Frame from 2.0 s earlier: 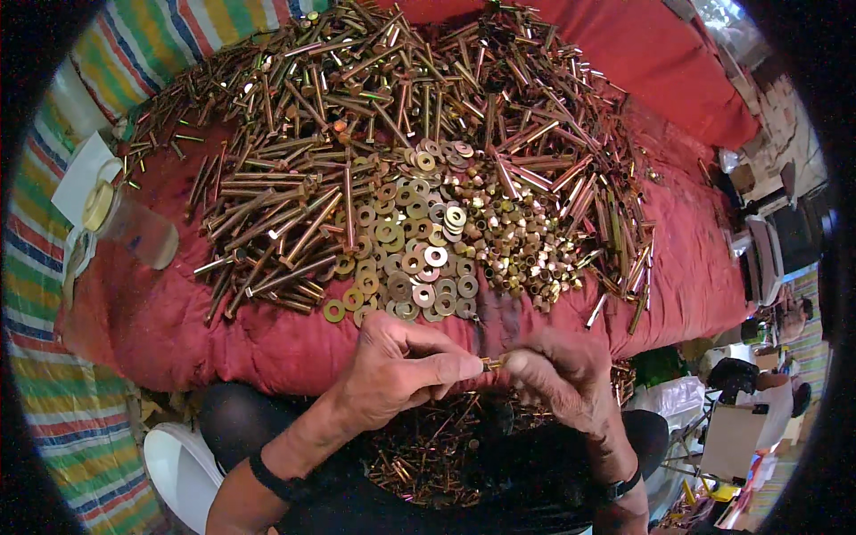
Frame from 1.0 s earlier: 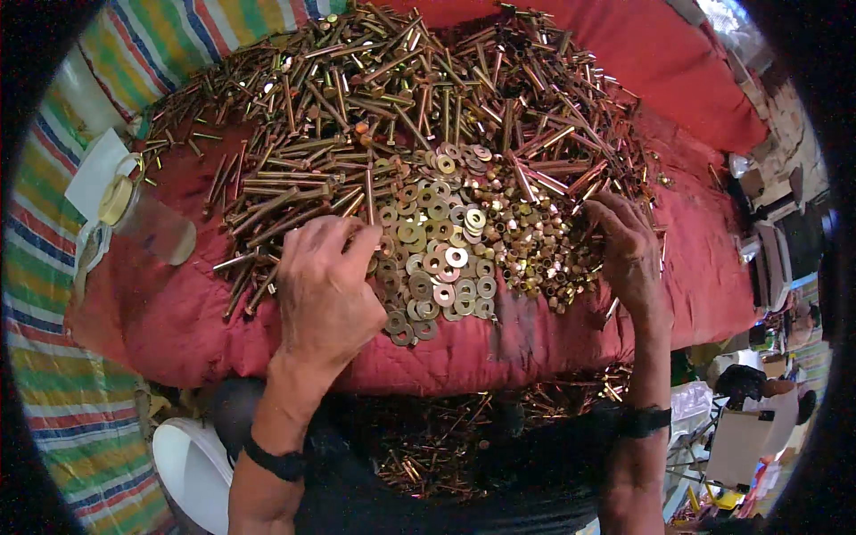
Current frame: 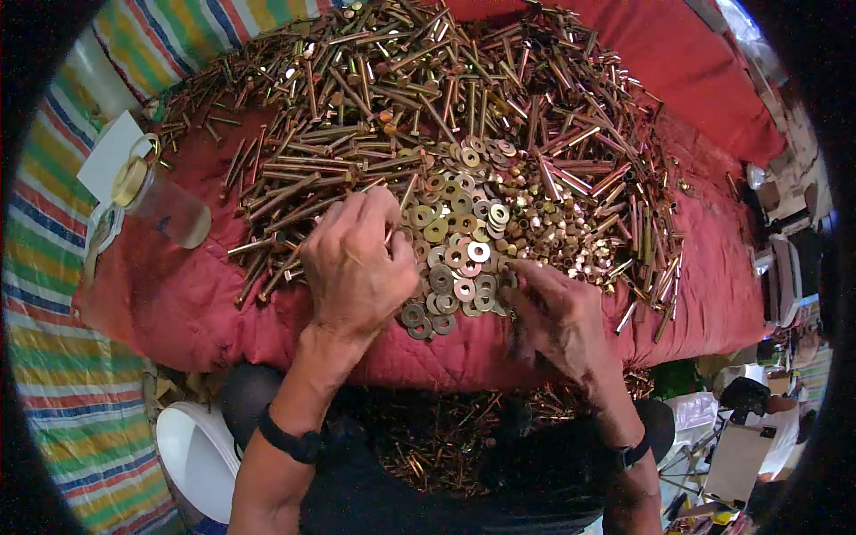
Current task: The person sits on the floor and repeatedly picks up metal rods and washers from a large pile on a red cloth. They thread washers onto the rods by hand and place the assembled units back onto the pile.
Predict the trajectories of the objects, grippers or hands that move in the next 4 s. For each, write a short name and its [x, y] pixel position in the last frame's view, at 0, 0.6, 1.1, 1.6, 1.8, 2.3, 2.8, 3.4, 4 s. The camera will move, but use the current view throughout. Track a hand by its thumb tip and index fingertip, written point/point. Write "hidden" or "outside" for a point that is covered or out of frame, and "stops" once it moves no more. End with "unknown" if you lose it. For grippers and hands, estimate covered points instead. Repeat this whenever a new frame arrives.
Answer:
long brass-colored bolt: [399, 211] [433, 227] [497, 302] [507, 315] [499, 315] [500, 331] [497, 351] [475, 338] [477, 330]
flat metal washer: hidden [529, 277] [539, 286] [514, 313] [509, 312] [508, 331] [496, 352] hidden hidden
metal sleeve tube: [598, 250] [582, 286] [582, 312] [598, 302] [586, 310] [557, 329] [570, 352] [484, 335] [485, 326]
left hand: [396, 230]/[389, 221] [403, 244]/[404, 227] [481, 323]/[482, 301] [495, 333]/[494, 317] [489, 329]/[488, 311] [484, 340]/[488, 328] [489, 324]/[492, 345] [489, 327]/[497, 317] [489, 326]/[493, 319]
right hand: [517, 295]/[518, 266] [545, 278]/[542, 275] [546, 297]/[545, 292] [556, 320]/[559, 296] [552, 320]/[549, 272] [551, 352]/[545, 285] [544, 366]/[554, 320] [567, 299]/[569, 277] [542, 317]/[546, 299]

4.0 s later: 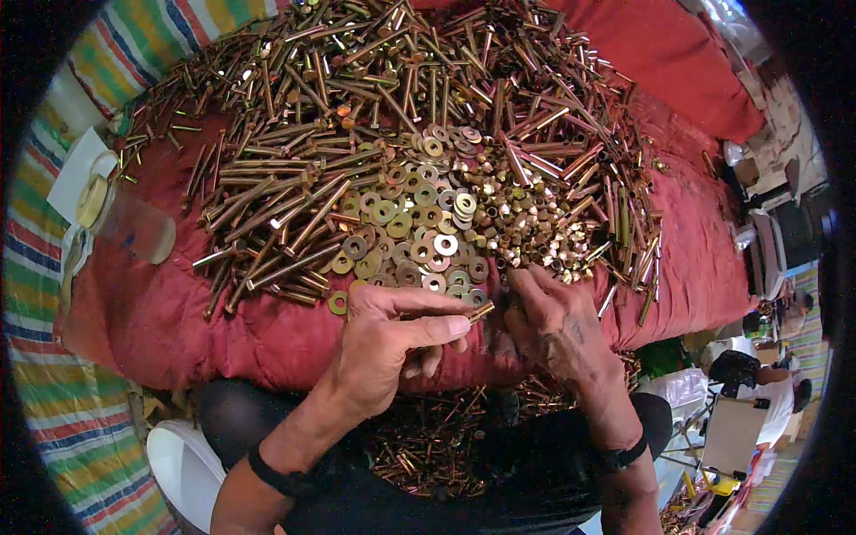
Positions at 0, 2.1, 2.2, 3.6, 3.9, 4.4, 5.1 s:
long brass-colored bolt: [448, 328] [489, 358] [488, 358] [475, 352] [478, 352] [479, 358] [480, 410]
small brass-colored nut: hidden [526, 342] [526, 343] [523, 346] [524, 347] [526, 352] [516, 424]
left hand: [461, 322]/[466, 314] [485, 368]/[491, 344] [484, 368]/[491, 343] [492, 365]/[490, 353] [496, 362]/[493, 356] [497, 364]/[494, 359] [495, 418]/[484, 415]
right hand: [519, 307]/[521, 289] [531, 345]/[525, 338] [531, 343]/[525, 338] [525, 369]/[527, 323] [526, 369]/[533, 321] [525, 363]/[538, 328] [537, 354]/[540, 358]

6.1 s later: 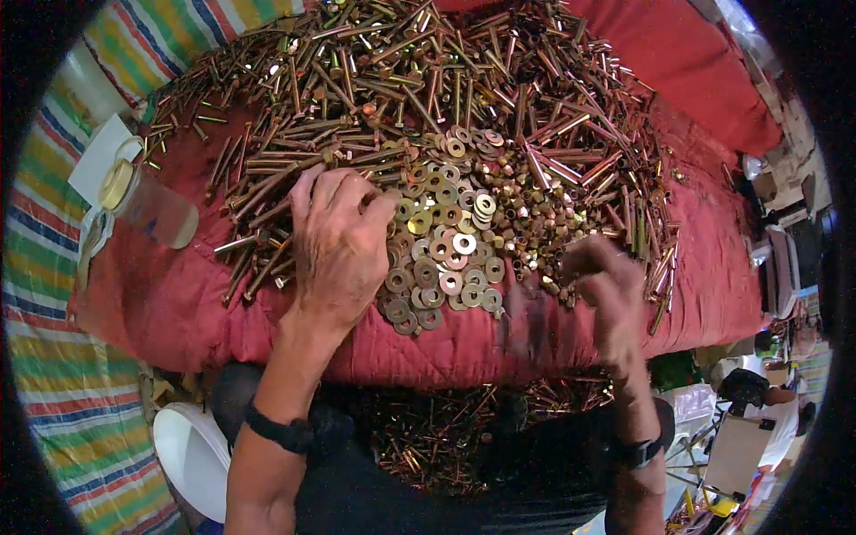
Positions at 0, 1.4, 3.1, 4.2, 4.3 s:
long brass-colored bolt: hidden [427, 234] [463, 327] stops
flat metal washer: hidden [556, 278] [480, 319] hidden hidden
metal sleeve tube: hidden hidden [546, 288] [480, 320] [480, 320]
left hand: [384, 214]/[389, 198] [429, 255]/[428, 223] [458, 282]/[483, 289] [486, 322]/[489, 315] [485, 323]/[489, 316]
right hand: [588, 275]/[570, 269] [540, 290]/[536, 279] [547, 282]/[564, 244] [547, 291]/[552, 277] [548, 292]/[552, 279]

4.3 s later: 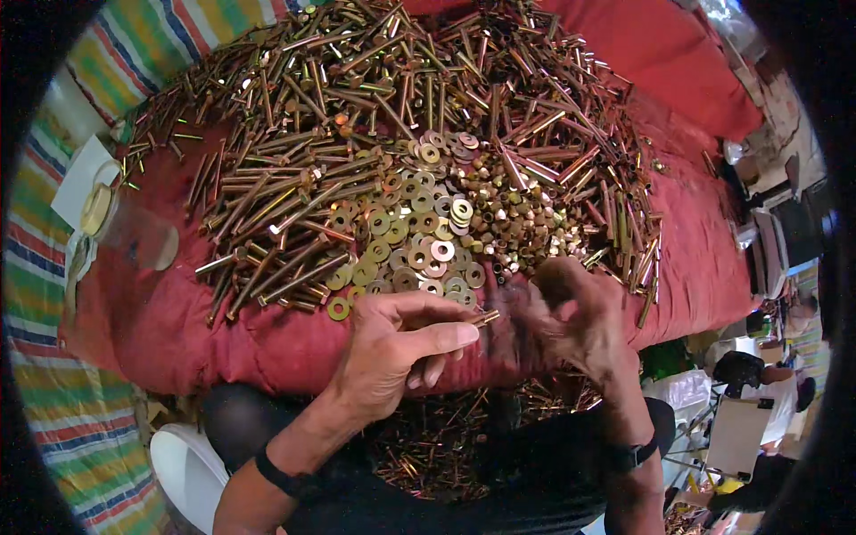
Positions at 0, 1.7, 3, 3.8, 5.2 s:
long brass-colored bolt: [452, 332] [489, 366] [478, 358] hidden hidden
long brass-colored bolt: [322, 230] [322, 230] [322, 230] [322, 230] [354, 271]
left hand: [468, 330]/[472, 321] [491, 376]/[492, 355] [490, 363]/[491, 358] [412, 309]/[420, 292] [334, 223]/[371, 210]
right hand: [531, 293]/[535, 280] [527, 334]/[520, 363] [521, 371]/[520, 344] [610, 260]/[618, 238] [545, 220]/[537, 191]

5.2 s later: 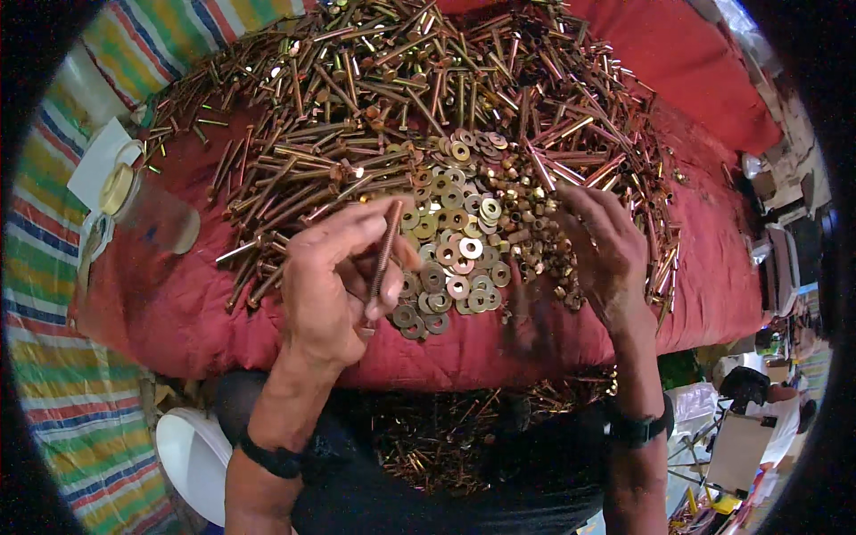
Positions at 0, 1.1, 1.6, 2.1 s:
long brass-colored bolt: [383, 263] [477, 332] [462, 317] [489, 352]
flat metal washer: hidden [510, 313] [497, 308] [518, 352]
left hand: [366, 214]/[402, 204] [487, 334]/[496, 313] [472, 322]/[474, 306] [498, 361]/[500, 346]
right hand: [570, 223]/[564, 194] [519, 331]/[521, 312] [533, 331]/[530, 287] [536, 370]/[525, 335]

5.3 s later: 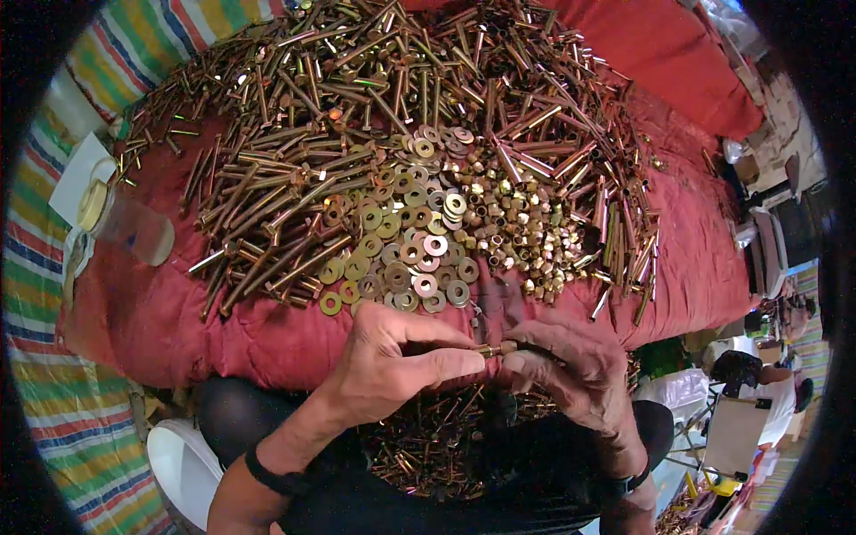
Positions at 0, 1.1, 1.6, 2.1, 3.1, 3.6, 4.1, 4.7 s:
long brass-colored bolt: [457, 352] [458, 353] [435, 425] hidden hidden hidden hidden hidden
long brass-colored bolt: hidden hidden hidden hidden [360, 282] [417, 312] [445, 328] [449, 349]
flat metal washer: hidden hidden hidden hidden hidden hidden [477, 310] [485, 339]
left hand: [475, 361]/[472, 348] [476, 364]/[476, 361] [410, 315]/[417, 296] [333, 269]/[344, 239] [363, 255]/[382, 252] [427, 308]/[440, 291] [456, 333]/[459, 313] [463, 357]/[464, 334]
right hand: [514, 366]/[512, 339] [499, 366]/[502, 340] [609, 261]/[613, 238] [598, 223]/[595, 195] [560, 238]/[548, 216] [491, 287]/[496, 272] [485, 328]/[486, 301] [512, 359]/[494, 315]

